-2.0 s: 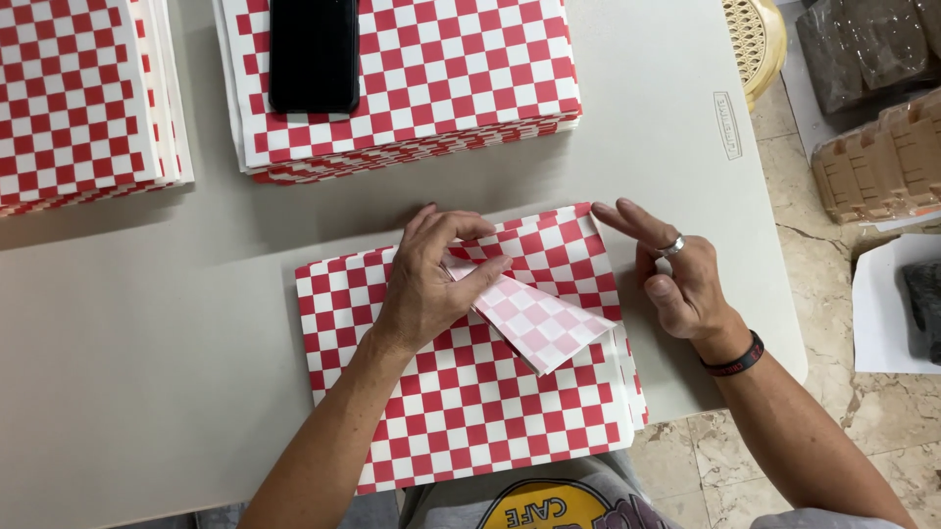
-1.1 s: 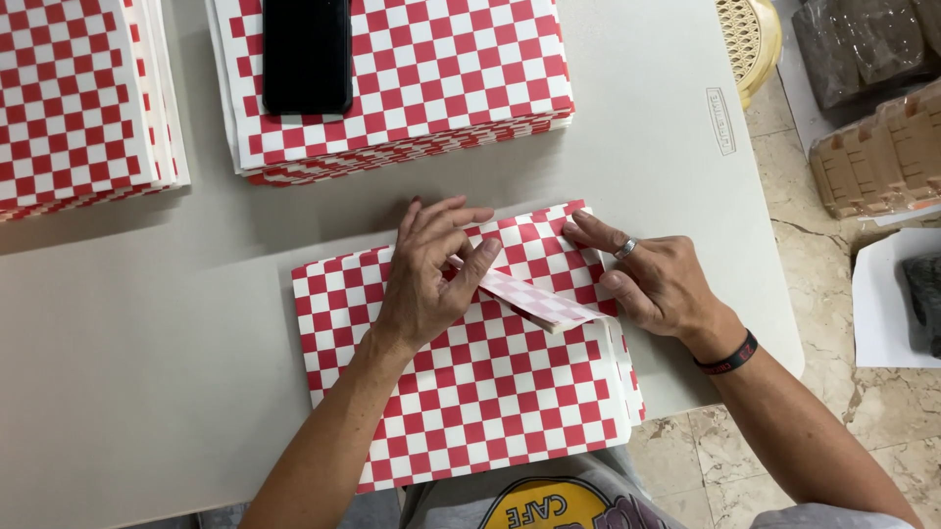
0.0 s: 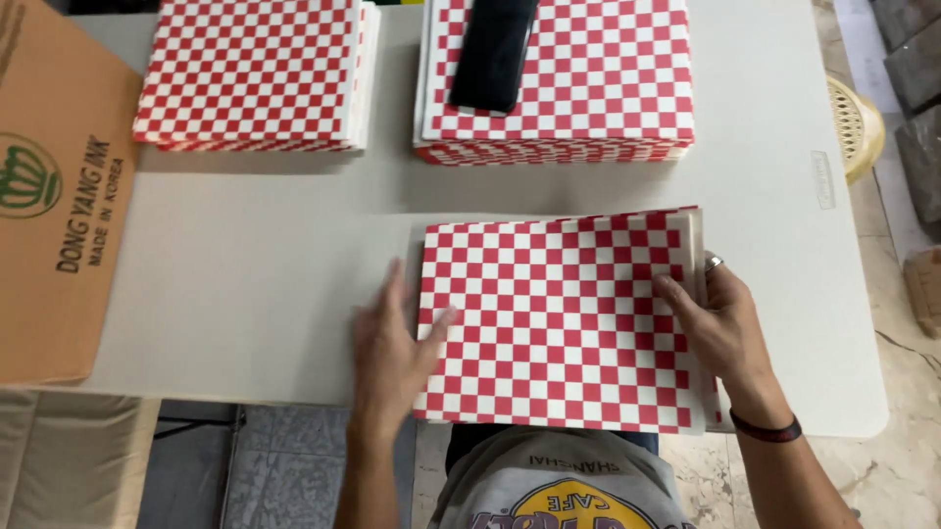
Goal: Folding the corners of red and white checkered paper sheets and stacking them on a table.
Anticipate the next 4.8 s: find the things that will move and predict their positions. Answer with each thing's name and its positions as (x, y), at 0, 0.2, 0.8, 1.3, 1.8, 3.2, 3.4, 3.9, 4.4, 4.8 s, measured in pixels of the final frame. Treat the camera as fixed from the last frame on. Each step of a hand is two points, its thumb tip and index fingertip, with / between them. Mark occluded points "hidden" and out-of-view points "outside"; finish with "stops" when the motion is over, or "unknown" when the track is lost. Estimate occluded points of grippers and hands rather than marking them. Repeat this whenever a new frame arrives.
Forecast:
thin stack of red and white checkered sheets: (559, 323) (561, 326) (347, 276) (258, 296) (273, 288) stops
left hand: (465, 314)/(413, 258) (486, 345)/(427, 285) (244, 315)/(237, 296) (189, 316)/(149, 314) (582, 440)/(584, 378) (591, 386)/(576, 396) (600, 399)/(585, 394) (574, 410)/(577, 394) (590, 407)/(582, 369) (550, 281)/(536, 230)
right hand: (651, 278)/(655, 282) (651, 285)/(644, 287) (429, 209)/(431, 220) (341, 216)/(347, 212) (756, 317)/(749, 305) (637, 398)/(589, 389) (610, 465)/(572, 469) (631, 477)/(600, 472) (613, 464)/(577, 455) (557, 444)/(518, 430)

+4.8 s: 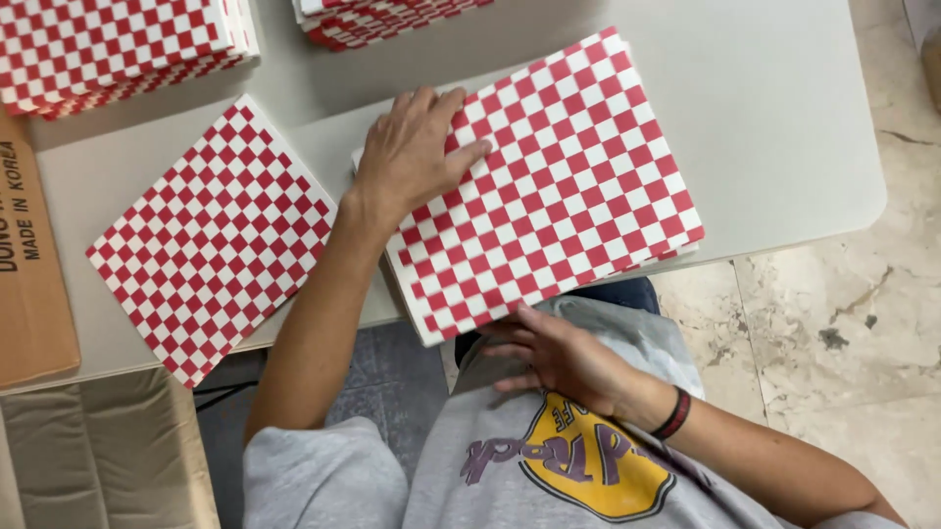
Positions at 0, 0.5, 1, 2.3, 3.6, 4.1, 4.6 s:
thin stack of red and white checkered sheets: (215, 242) (215, 242) (215, 242) (223, 269) (95, 234) (503, 191) (530, 191)
thicker stack of red and white checkered sheets: (529, 188) (601, 230) (597, 176) (521, 173) (521, 173) hidden hidden
left hand: (486, 148)/(461, 95) (530, 298)/(494, 225) (465, 238)/(431, 189) (181, 375)/(186, 373) (104, 342)/(93, 340) (398, 232)/(395, 221) (551, 86)/outside
right hand: (521, 312)/(491, 312) (706, 249)/(686, 238) (650, 65)/(640, 57) (284, 208)/(275, 192) (147, 127)/(155, 148) (628, 138)/(611, 150) (625, 151)/(646, 179)

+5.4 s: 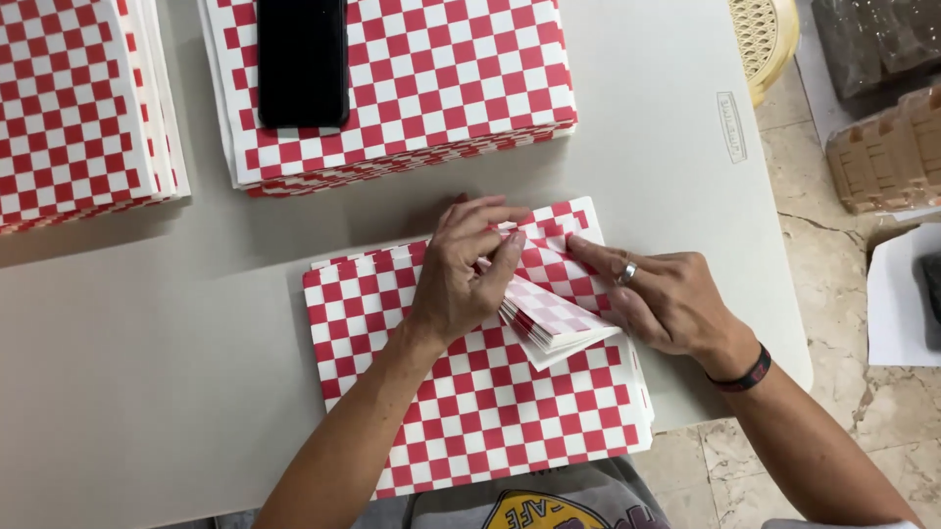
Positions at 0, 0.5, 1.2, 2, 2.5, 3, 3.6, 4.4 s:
left hand: (522, 239)/(505, 275) (520, 237)/(497, 273) (502, 255)/(510, 239) (480, 250)/(500, 283) (510, 250)/(494, 274) (510, 247)/(486, 282) stops
right hand: (624, 288)/(574, 245) (674, 235)/(625, 207) (613, 246)/(596, 202) (618, 269)/(581, 220) (661, 280)/(613, 209) (620, 276)/(584, 213) (627, 276)/(593, 213) (616, 275)/(582, 215)

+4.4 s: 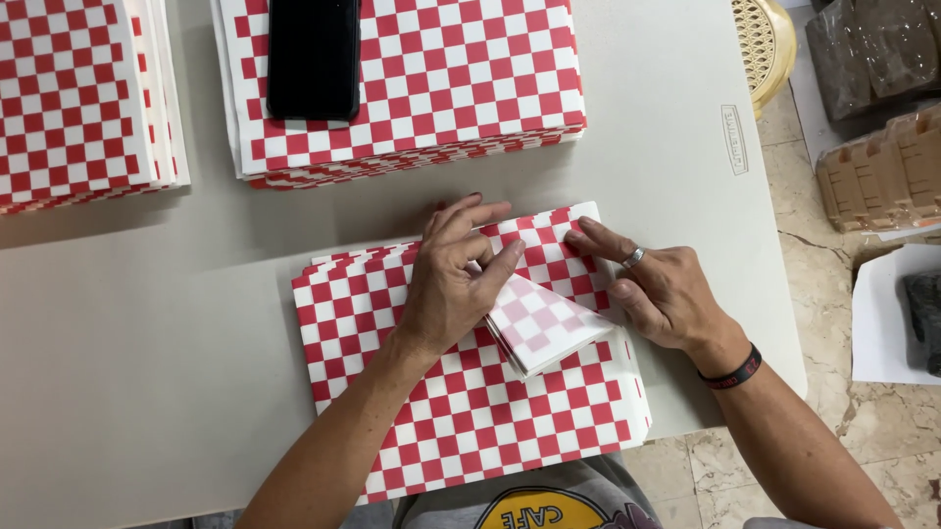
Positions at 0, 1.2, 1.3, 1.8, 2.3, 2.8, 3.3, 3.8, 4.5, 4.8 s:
left hand: (521, 247)/(488, 281) (523, 258)/(505, 238) (523, 259)/(506, 233) (519, 260)/(514, 230) (527, 268)/(526, 238) (533, 278)/(522, 270) (529, 280)/(528, 273) (530, 281)/(532, 273) (534, 314)/(518, 298) (537, 294)/(523, 289)
right hand: (618, 280)/(586, 221) (636, 265)/(636, 188) (612, 262)/(618, 200) (581, 249)/(579, 256) (571, 257)/(583, 270) (577, 262)/(583, 266) (591, 251)/(587, 261) (589, 249)/(588, 260) (584, 251)/(594, 268) (578, 261)/(598, 276)

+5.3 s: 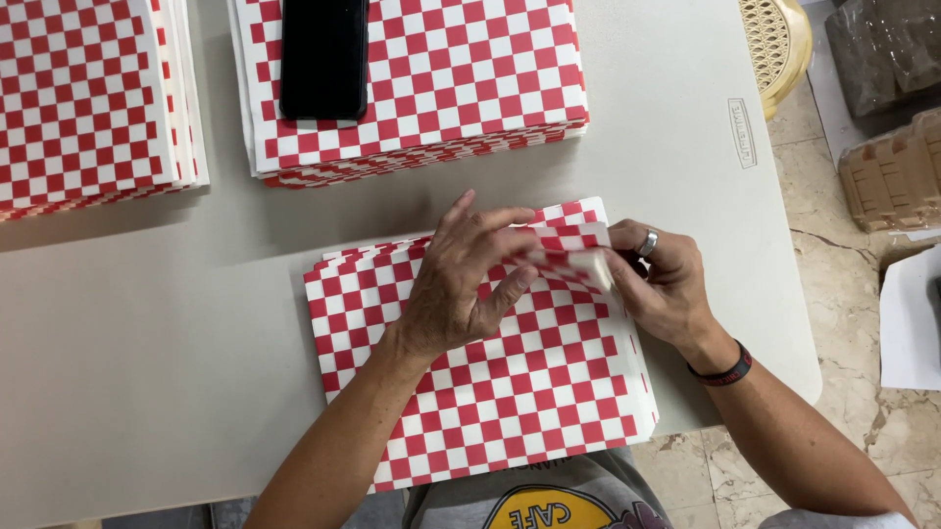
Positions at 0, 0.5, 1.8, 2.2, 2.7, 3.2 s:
left hand: (534, 273)/(539, 244) (487, 239)/(514, 268) (519, 241)/(494, 269) (516, 242)/(501, 257) (521, 240)/(495, 267) (517, 242)/(500, 271)
right hand: (593, 247)/(588, 255) (648, 333)/(594, 265) (634, 284)/(581, 227) (639, 260)/(603, 203) (645, 273)/(612, 200) (615, 271)/(589, 222)

